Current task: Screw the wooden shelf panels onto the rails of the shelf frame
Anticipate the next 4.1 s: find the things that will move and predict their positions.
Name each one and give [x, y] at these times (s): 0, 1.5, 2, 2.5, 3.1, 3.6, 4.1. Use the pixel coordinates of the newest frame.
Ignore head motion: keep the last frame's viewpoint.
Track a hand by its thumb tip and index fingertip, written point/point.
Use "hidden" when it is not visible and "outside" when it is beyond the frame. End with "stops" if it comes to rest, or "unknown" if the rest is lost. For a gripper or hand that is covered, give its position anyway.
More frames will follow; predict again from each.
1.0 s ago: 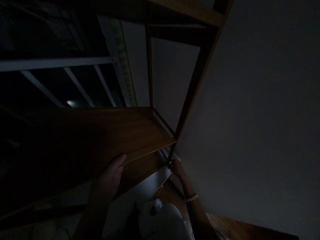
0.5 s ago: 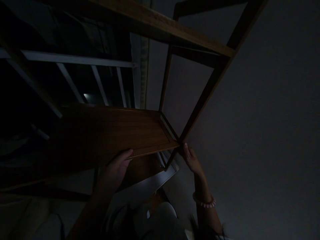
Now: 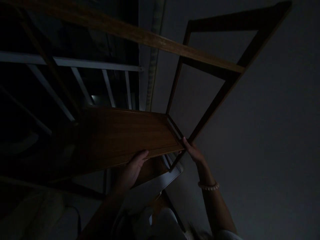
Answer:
wooden shelf rack with panels: [127, 135] [140, 144] [136, 147] [138, 145] [136, 143] stops
right hand: [183, 139]/[181, 148] [179, 141]/[180, 141] stops

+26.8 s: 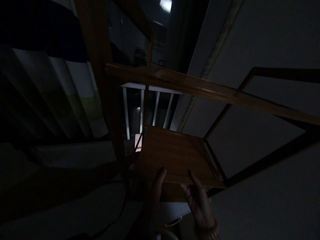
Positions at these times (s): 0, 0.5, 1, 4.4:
wooden shelf rack with panels: [173, 155] [174, 156] [170, 152] [168, 164]
left hand: [164, 173]/[161, 168] [156, 213]/[161, 207] [146, 204]/[150, 200] [114, 180]/[119, 181]
right hand: [188, 176]/[191, 173] [192, 178]/[194, 174] [194, 176]/[196, 171] [180, 193]/[190, 177]

